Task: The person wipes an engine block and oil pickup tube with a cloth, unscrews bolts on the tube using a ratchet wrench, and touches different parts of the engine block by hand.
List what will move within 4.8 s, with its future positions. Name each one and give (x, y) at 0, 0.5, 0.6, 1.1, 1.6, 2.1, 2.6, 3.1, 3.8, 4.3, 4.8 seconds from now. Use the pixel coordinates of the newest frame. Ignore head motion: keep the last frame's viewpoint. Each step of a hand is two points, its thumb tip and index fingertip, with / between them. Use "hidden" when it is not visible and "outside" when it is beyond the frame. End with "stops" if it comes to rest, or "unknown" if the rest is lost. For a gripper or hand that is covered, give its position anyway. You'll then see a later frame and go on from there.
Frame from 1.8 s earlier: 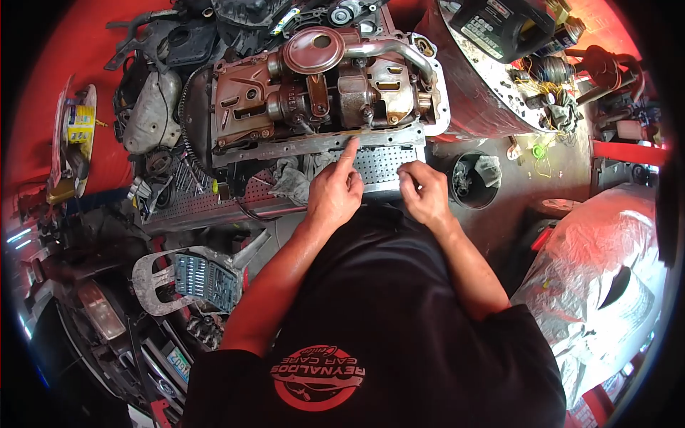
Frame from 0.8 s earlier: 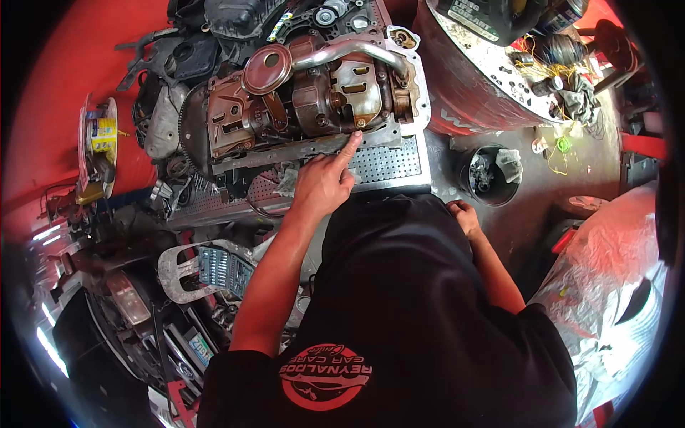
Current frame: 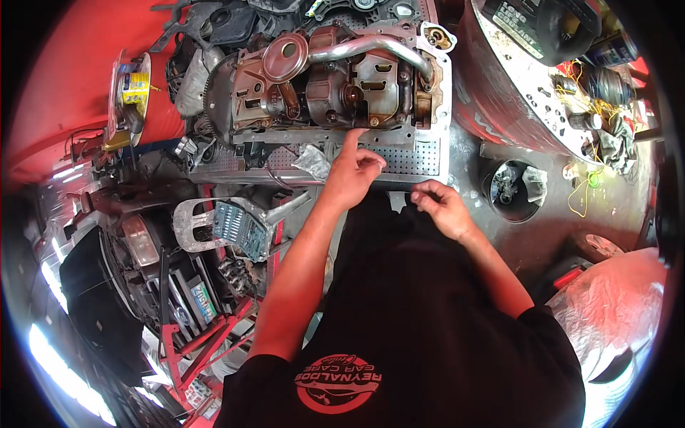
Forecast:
stained white cloth rag: (311, 162) (311, 162) (311, 162) (311, 162) (305, 165) (363, 173) (342, 162) stops
chrome ratchet wrench with extension: hidden hidden hidden hidden hidden hidden (268, 155) (227, 140) (217, 69) (204, 85) (228, 70)
left hand: (375, 166)/(363, 128) (364, 174)/(371, 134) (361, 180)/(378, 146) (297, 195)/(293, 190) (307, 207)/(311, 193) (284, 186)/(287, 180) (284, 172)/(288, 161) (224, 161)/(220, 143) (223, 101)/(225, 99) (214, 89)/(216, 81) (231, 83)/(234, 68)
right hand: (413, 197)/(412, 194) (398, 160)/(399, 149) (381, 144)/(387, 131) (365, 135)/(378, 128) (336, 181)/(333, 174) (369, 167)/(378, 162) (321, 179)/(343, 170) (236, 217)/(248, 202) (234, 55)/(249, 40) (202, 79)/(222, 63) (226, 72)/(238, 57)

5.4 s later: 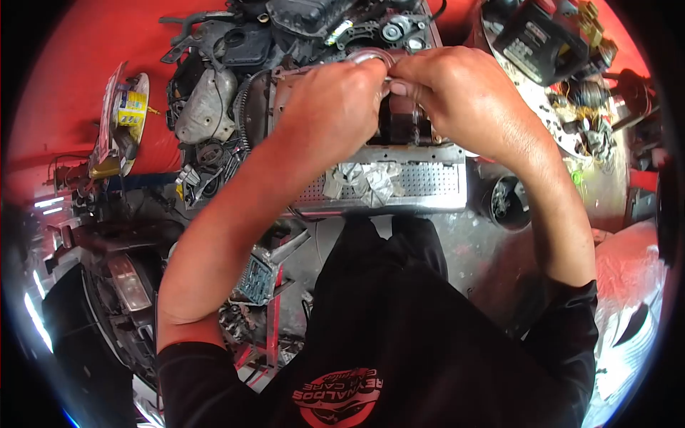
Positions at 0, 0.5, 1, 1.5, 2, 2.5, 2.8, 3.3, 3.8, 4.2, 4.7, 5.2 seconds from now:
stained white cloth rag: (375, 182) (375, 182) (409, 211) (384, 207) (373, 178) (399, 115) outside outside (410, 23) (402, 40) (425, 25) (516, 36)
chrome ratchet wrench with extension: (387, 80) (420, 127) (415, 128) (416, 121) (417, 119) (404, 99) outside (354, 10) outside (401, 0) outside (475, 31)
left hand: (379, 92)/(374, 81) (367, 104)/(389, 95) (362, 105)/(379, 101) (394, 120)/(403, 108) (402, 121)/(411, 103) (364, 110)/(364, 97) (360, 25)/(357, 24) (365, 44)/(365, 42) (384, 4)/outside (393, 7)/(389, 6) (374, 34)/(374, 30) (483, 60)/(482, 54)
right hand: (407, 88)/(404, 83) (385, 176)/(387, 181) (430, 233)/(438, 203) (375, 123)/(421, 132) (393, 123)/(423, 142) (406, 99)/(431, 90) outside outside (409, 8)/(419, 14) (399, 2)/(423, 15) outside (507, 34)/(501, 17)

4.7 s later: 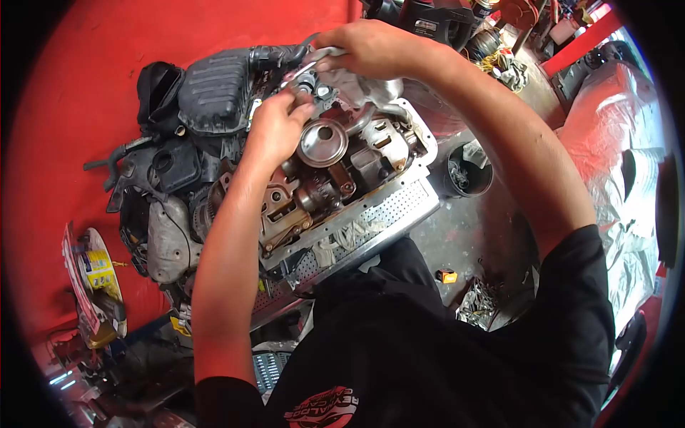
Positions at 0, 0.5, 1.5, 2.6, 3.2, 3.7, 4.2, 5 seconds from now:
stained white cloth rag: (355, 81) (419, 51) (435, 77) (449, 98) (452, 85) (467, 116) (461, 134) (492, 141)
chrome ratchet wrench with extension: (299, 74) (385, 63) (403, 85) (413, 72) (413, 90) (420, 99) (449, 106) (458, 93)
left hand: (308, 108)/(305, 103) (402, 82)/(399, 76) (399, 105)/(395, 95) (412, 96)/(406, 89) (413, 109)/(409, 111) (417, 115)/(416, 111) (435, 105)/(432, 99) (422, 97)/(421, 95)
right hand: (318, 65)/(318, 48) (415, 50)/(403, 36) (442, 81)/(438, 75) (432, 69)/(437, 64) (449, 79)/(439, 68) (466, 103)/(464, 102) (462, 109)/(467, 112) (487, 122)/(489, 98)

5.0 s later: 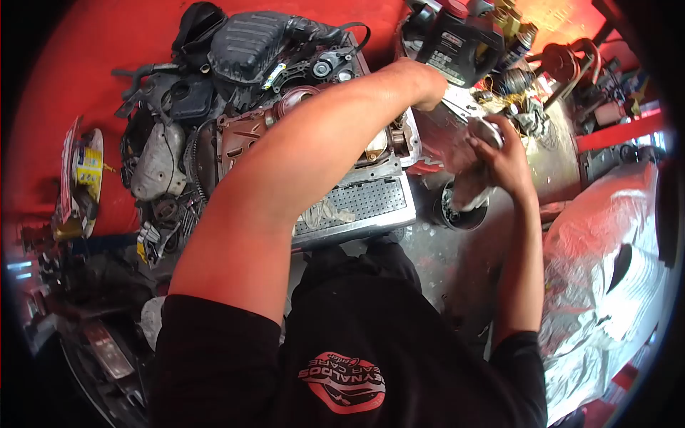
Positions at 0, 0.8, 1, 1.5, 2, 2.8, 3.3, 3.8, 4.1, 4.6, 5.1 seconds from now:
stained white cloth rag: (474, 163) (389, 221) (361, 239) (378, 220) (378, 131) (384, 75) (383, 83) (396, 91) (412, 130) (412, 182) (407, 146)
chrome ratchet wrench with extension: (456, 106) (291, 226) (309, 214) (309, 214) hidden hidden hidden hidden hidden hidden hidden
left hand: (416, 97)/(417, 97) (297, 228)/(294, 227) (352, 213)/(356, 208) (381, 231)/(373, 203) (385, 147)/(382, 137) (392, 245)/(366, 224) (412, 252)/(385, 249) (402, 253)/(382, 253) (385, 256)/(367, 251) (337, 272)/(325, 264) (336, 281)/(326, 274)
right hand: (474, 140)/(486, 120) (410, 209)/(395, 211) (373, 207)/(367, 224) (408, 196)/(370, 202) (458, 199)/(434, 205) (394, 76)/(385, 64) (359, 96)/(349, 88) (409, 111)/(397, 93) (432, 146)/(413, 134) (441, 188)/(417, 183) (418, 136)/(402, 130)

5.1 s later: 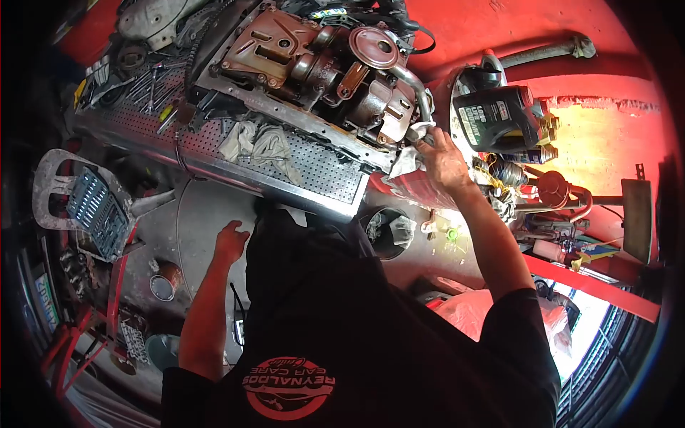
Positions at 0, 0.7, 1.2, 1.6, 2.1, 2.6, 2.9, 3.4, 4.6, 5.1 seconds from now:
stained white cloth rag: (411, 155) (416, 141) (411, 135) (443, 129) (434, 132) (431, 127) (423, 142) (390, 174) (371, 167) (349, 222)
left hand: (248, 235)/(241, 222) (261, 263)/(251, 258) (306, 294)/(296, 293) (299, 285)/(289, 281) (312, 291)/(302, 289) (314, 288)/(306, 287) (294, 291)/(286, 290) (216, 248)/(211, 242) (308, 255)/(295, 243) (269, 206)/(262, 198)
right hand: (427, 155)/(417, 140) (421, 161)/(412, 138) (427, 155)/(415, 140) (459, 120)/(449, 109) (433, 126)/(412, 110) (432, 123)/(420, 109) (424, 149)/(430, 131) (422, 164)/(410, 145) (398, 179)/(405, 155) (365, 223)/(362, 221)

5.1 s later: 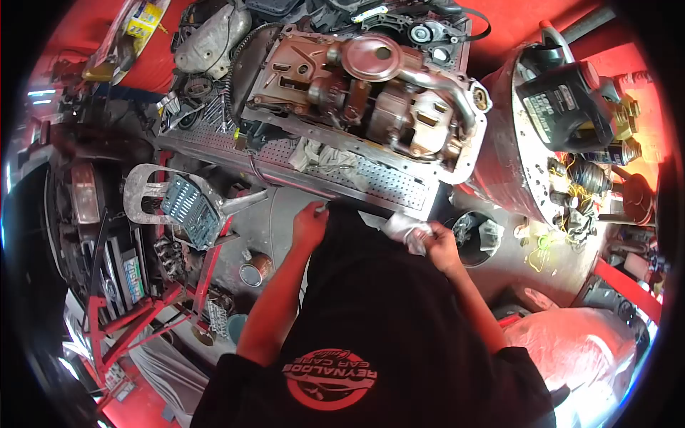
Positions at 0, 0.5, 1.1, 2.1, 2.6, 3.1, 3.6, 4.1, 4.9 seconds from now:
stained white cloth rag: (407, 231) (360, 177) (345, 177) hidden hidden hidden hidden hidden hidden
left hand: (328, 214)/(322, 206) (283, 154)/(279, 154) (244, 131)/(241, 128) (445, 207)/(449, 169) (451, 195)/(449, 169) (458, 200)/(452, 174) (448, 180)/(437, 166) (449, 170)/(437, 163) (440, 185)/(434, 175)
right hand: (416, 235)/(415, 232) (362, 185)/(376, 175) (393, 246)/(403, 243) (455, 193)/(447, 157) (462, 188)/(448, 162) (466, 193)/(447, 170) (460, 198)/(447, 157) (462, 200)/(446, 164) (465, 196)/(446, 165)

